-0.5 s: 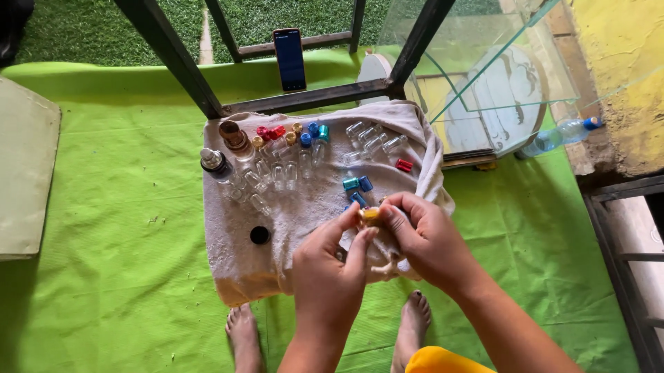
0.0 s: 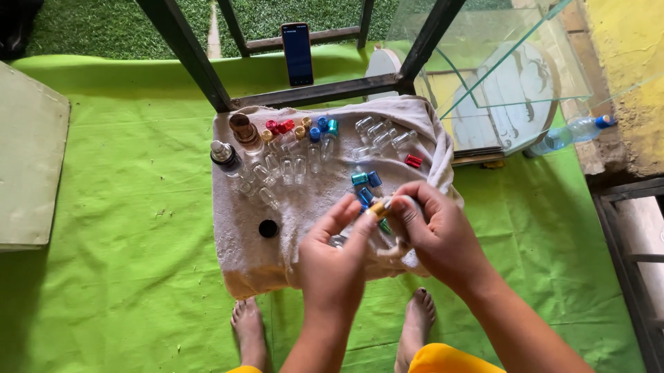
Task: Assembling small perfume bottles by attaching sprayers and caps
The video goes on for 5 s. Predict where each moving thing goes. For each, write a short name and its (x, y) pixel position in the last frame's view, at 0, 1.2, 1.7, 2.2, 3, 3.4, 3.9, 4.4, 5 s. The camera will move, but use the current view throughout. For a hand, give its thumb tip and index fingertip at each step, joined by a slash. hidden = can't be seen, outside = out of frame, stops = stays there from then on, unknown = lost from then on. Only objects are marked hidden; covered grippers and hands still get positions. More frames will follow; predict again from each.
gold metal cap: (378, 209) (372, 225) (355, 237) (340, 229) (391, 188) (383, 195) (377, 193) (370, 192) (353, 208)
small clear glass bottle: (338, 241) (339, 249) (332, 257) (325, 265) (368, 189) (352, 196) (353, 199) (349, 196) (334, 205)
left hand: (369, 219)/(358, 203) (377, 234)/(371, 227) (352, 237)/(353, 242) (331, 224)/(341, 231) (354, 179)/(353, 179) (361, 187)/(356, 187) (349, 187)/(357, 192) (342, 186)/(351, 190) (333, 197)/(335, 199)
right hand: (395, 202)/(391, 209) (386, 217)/(386, 224) (417, 210)/(431, 220) (368, 239)/(361, 218) (391, 200)/(400, 193) (375, 204)/(378, 208) (376, 194)/(371, 198) (377, 201)/(379, 187) (348, 190)/(360, 223)

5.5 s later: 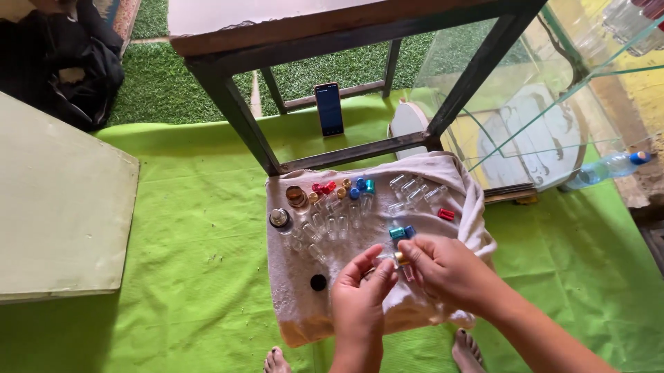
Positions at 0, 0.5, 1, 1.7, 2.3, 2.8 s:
gold metal cap: (402, 257) (403, 259) (408, 256) (403, 249) (413, 229) (651, 151)
small clear glass bottle: (385, 264) (386, 264) (396, 268) (392, 261) (398, 237) (612, 161)
left hand: (390, 263)/(380, 247) (396, 268)/(384, 252) (403, 275)/(402, 256) (405, 269)/(388, 255) (421, 276)/(428, 279) (404, 266)/(412, 284)
right hand: (399, 248)/(403, 268) (401, 250)/(411, 273) (405, 237)/(402, 260) (399, 240)/(392, 252) (420, 222)/(403, 224) outside/(623, 140)

